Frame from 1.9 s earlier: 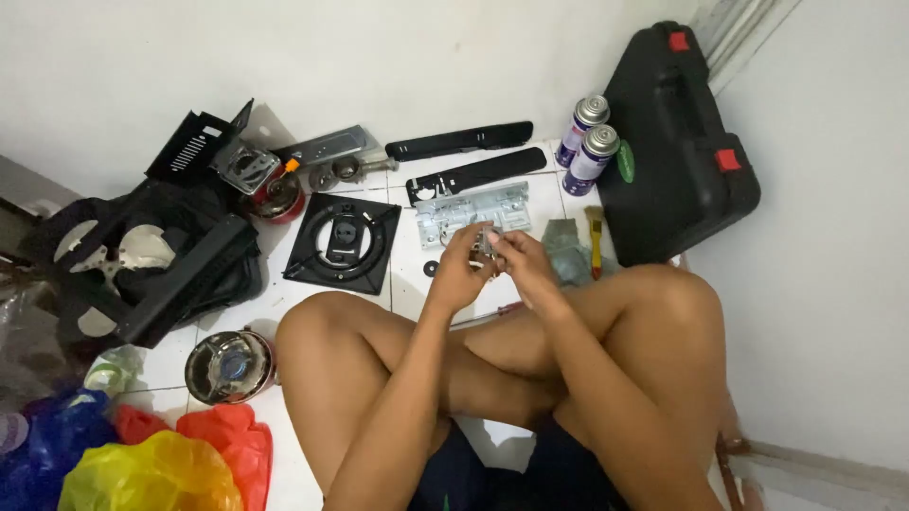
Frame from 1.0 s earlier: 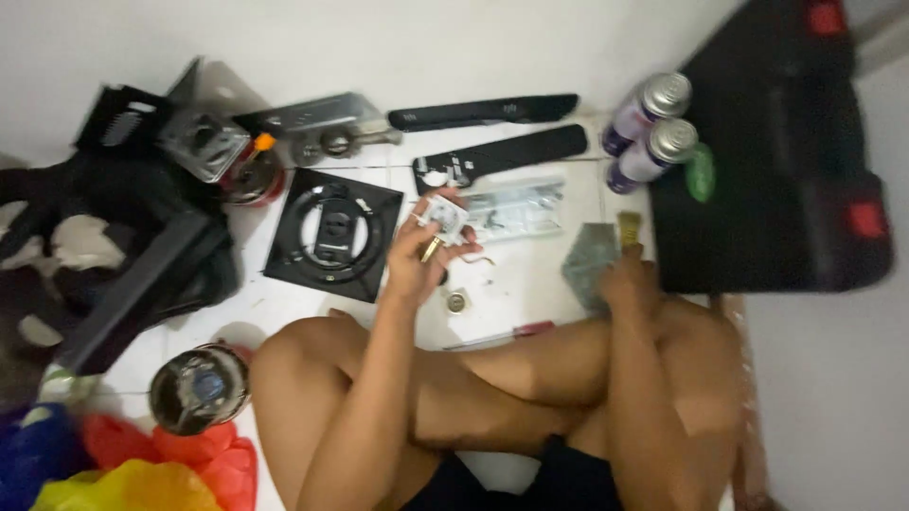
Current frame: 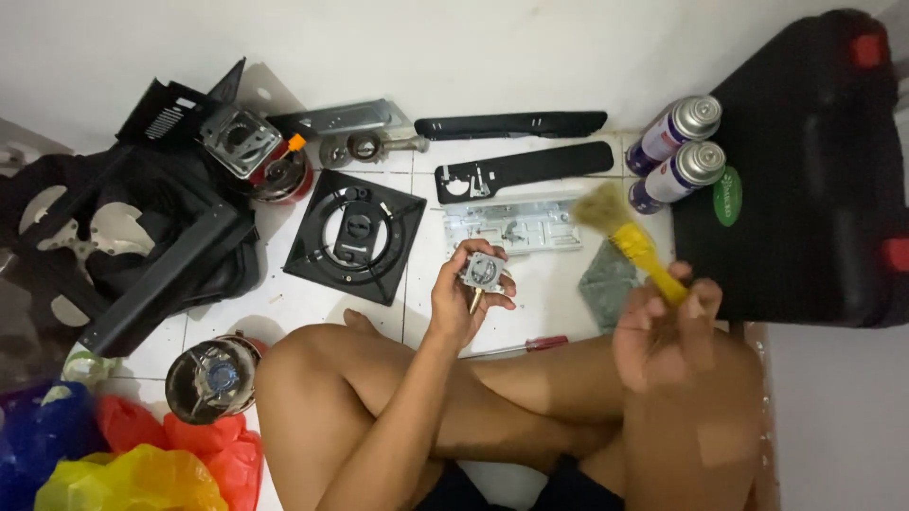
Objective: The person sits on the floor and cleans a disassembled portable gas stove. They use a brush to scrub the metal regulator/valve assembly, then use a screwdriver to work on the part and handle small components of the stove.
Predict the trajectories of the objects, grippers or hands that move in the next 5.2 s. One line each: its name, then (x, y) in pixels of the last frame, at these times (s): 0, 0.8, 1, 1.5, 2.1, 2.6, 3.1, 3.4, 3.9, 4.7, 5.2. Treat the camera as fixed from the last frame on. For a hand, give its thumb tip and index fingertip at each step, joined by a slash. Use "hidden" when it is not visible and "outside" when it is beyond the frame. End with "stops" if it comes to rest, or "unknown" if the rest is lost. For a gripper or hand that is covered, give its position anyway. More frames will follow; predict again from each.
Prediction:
silver metal regulator valve: (483, 271) (481, 271) (480, 272) (480, 308) (502, 355) (516, 276) (506, 260) (502, 262) (519, 275) (507, 269) (503, 260)
yellow paintbrush with red tip: (642, 255) (556, 291) (533, 319) (535, 412) outside (625, 325) (580, 293) (582, 285) (594, 317) (595, 286) (590, 289)
left hand: (459, 250)/(488, 249) (460, 251)/(485, 247) (458, 257)/(477, 250) (467, 285)/(486, 279) (507, 351)/(504, 323) (489, 236)/(533, 246) (497, 235)/(522, 246) (484, 242)/(518, 250) (507, 248)/(538, 261) (493, 239)/(527, 247) (489, 262)/(521, 239)
right hand: (699, 301)/(699, 294) (553, 303)/(566, 300) (531, 335)/(534, 331) (525, 398)/(519, 382) (596, 500)/(590, 494) (582, 292)/(593, 281) (560, 311)/(555, 291) (566, 306)/(561, 292) (564, 332)/(585, 323) (561, 298)/(577, 284) (555, 292)/(570, 285)

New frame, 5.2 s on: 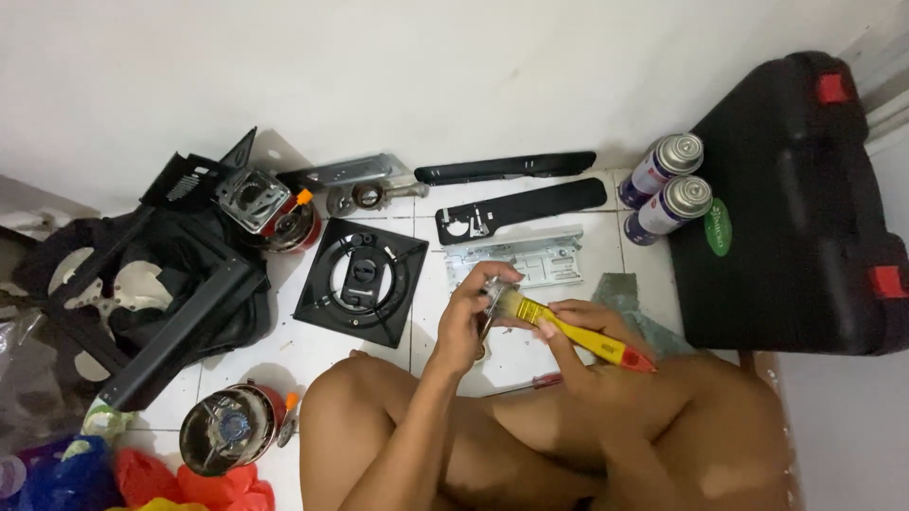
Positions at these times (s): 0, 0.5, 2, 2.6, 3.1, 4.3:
yellow paintbrush with red tip: (574, 332) (554, 337) (554, 346) (551, 353) (550, 344) (551, 353)
left hand: (483, 302)/(514, 277) (474, 300)/(501, 277) (477, 287)/(507, 292) (470, 280)/(499, 286) (481, 284)/(506, 288) (483, 280)/(509, 286)
right hand: (547, 331)/(561, 323) (532, 340)/(539, 329) (528, 343)/(539, 331) (523, 342)/(528, 342) (527, 336)/(533, 339) (526, 346)/(535, 341)

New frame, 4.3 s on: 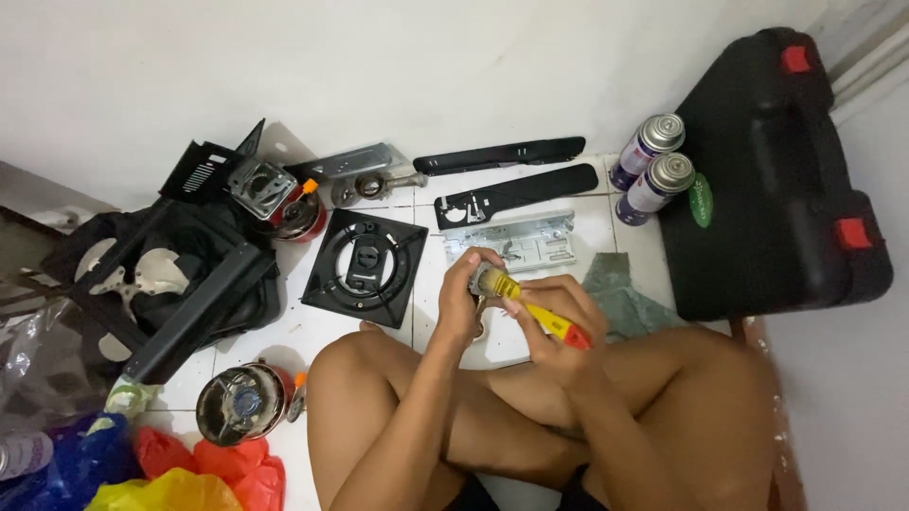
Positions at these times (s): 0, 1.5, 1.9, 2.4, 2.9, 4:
silver metal regulator valve: (484, 281) (485, 259) (500, 289) (505, 306) (505, 301) (495, 284)
yellow paintbrush with red tip: (534, 311) (596, 270) (577, 289) (595, 323) (581, 320) (576, 306)
left hand: (473, 251)/(499, 258) (498, 275)/(493, 220) (514, 300)/(495, 236) (517, 323)/(497, 271) (523, 316)/(514, 282) (487, 270)/(492, 266)
right hand: (511, 306)/(518, 300) (588, 257)/(601, 255) (577, 282)/(577, 278) (585, 320)/(586, 314) (579, 315)/(575, 302) (564, 306)/(564, 292)

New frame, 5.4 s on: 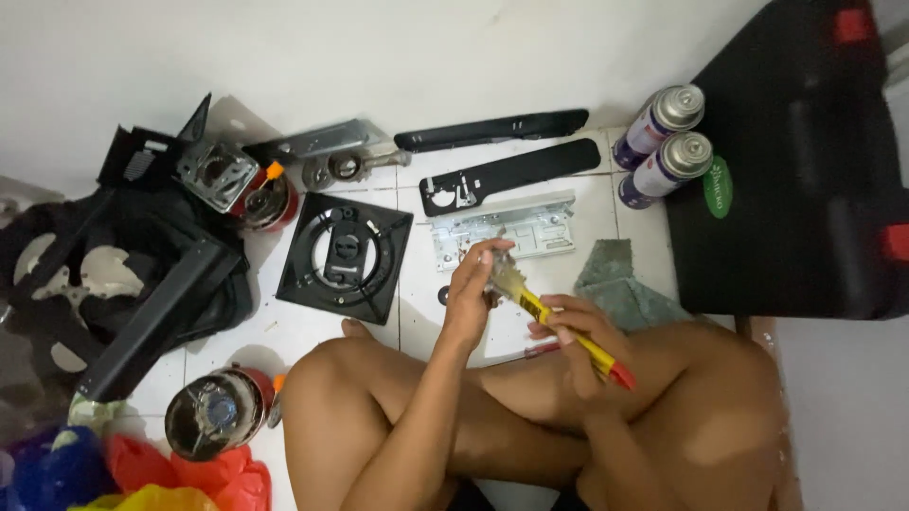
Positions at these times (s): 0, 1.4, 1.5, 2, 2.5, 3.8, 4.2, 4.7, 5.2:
silver metal regulator valve: (498, 274) (487, 281) (487, 279) (505, 280) (495, 269) (491, 252) (489, 269) stops
yellow paintbrush with red tip: (564, 328) (574, 315) (575, 303) (604, 297) (577, 304) (575, 304) (581, 301) (569, 302) (563, 310)
left hand: (481, 251)/(507, 245) (480, 254)/(498, 259) (485, 257)/(502, 257) (494, 273)/(526, 260) (481, 249)/(502, 237) (487, 240)/(490, 240) (474, 240)/(492, 244) (461, 241)/(499, 244) (470, 241)/(501, 242)
right hand: (564, 329)/(551, 322) (590, 313)/(573, 307) (590, 298)/(572, 297) (640, 289)/(615, 292) (587, 300)/(574, 288) (598, 295)/(576, 300) (614, 292)/(579, 288) (583, 292)/(562, 284) (561, 298)/(549, 292)

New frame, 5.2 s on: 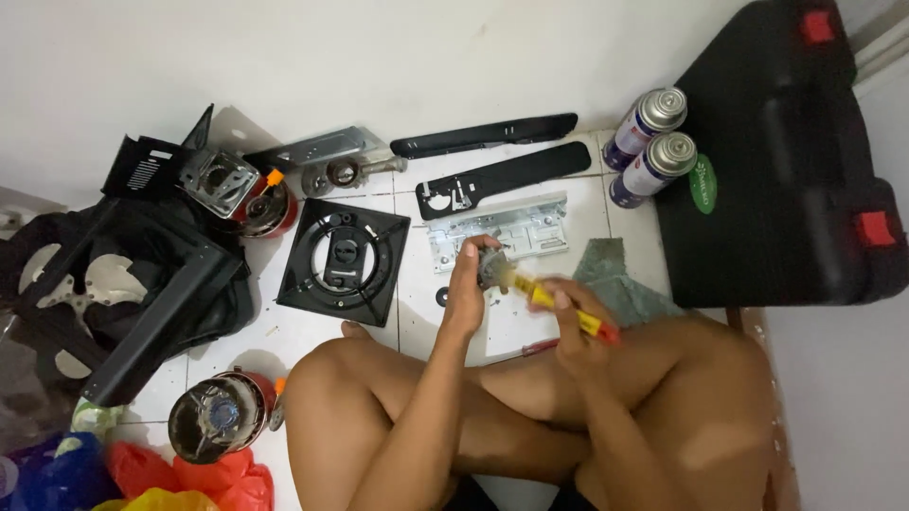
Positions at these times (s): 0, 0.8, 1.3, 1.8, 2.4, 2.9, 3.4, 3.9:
silver metal regulator valve: (491, 268) (500, 283) (491, 305) (492, 295) (492, 286) (491, 294) (508, 315) (554, 377)
yellow paintbrush with red tip: (557, 304) (553, 327) (552, 363) (552, 320) (548, 317) (552, 329) (570, 360) (687, 470)
left hand: (465, 240)/(496, 242) (472, 252)/(503, 248) (471, 276)/(499, 269) (478, 280)/(493, 259) (476, 276)/(494, 253) (476, 284)/(492, 257) (492, 304)/(508, 272) (537, 423)/(553, 322)
right hand: (554, 292)/(542, 287) (545, 327)/(533, 318) (546, 361)/(529, 356) (543, 314)/(533, 306) (540, 303)/(527, 302) (539, 313)/(531, 321) (556, 345)/(550, 341) (651, 466)/(636, 450)

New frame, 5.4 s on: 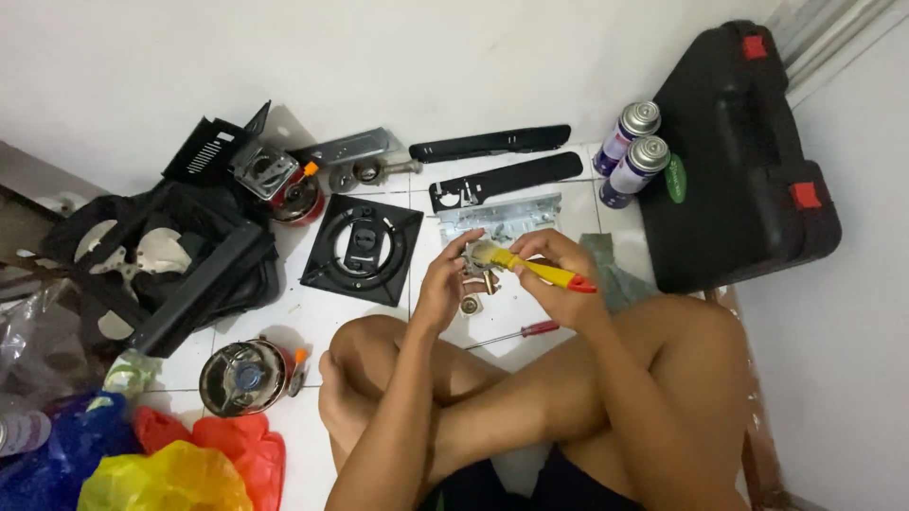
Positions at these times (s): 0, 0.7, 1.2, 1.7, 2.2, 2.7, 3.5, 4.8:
silver metal regulator valve: (479, 260) (484, 236) (480, 232) (476, 233) (480, 234) stops
yellow paintbrush with red tip: (533, 268) (535, 241) (526, 240) (519, 252) (532, 241) (524, 249) (519, 256) (525, 249)
left hand: (462, 259)/(480, 230) (467, 225)/(487, 204) (464, 229)/(476, 205) stops
right hand: (517, 270)/(523, 257) (521, 246)/(523, 233) (508, 234)/(509, 226) (505, 253)/(494, 246) (514, 242)/(514, 228) (512, 249)/(503, 234) (509, 251)/(498, 237) (514, 246)/(505, 233)

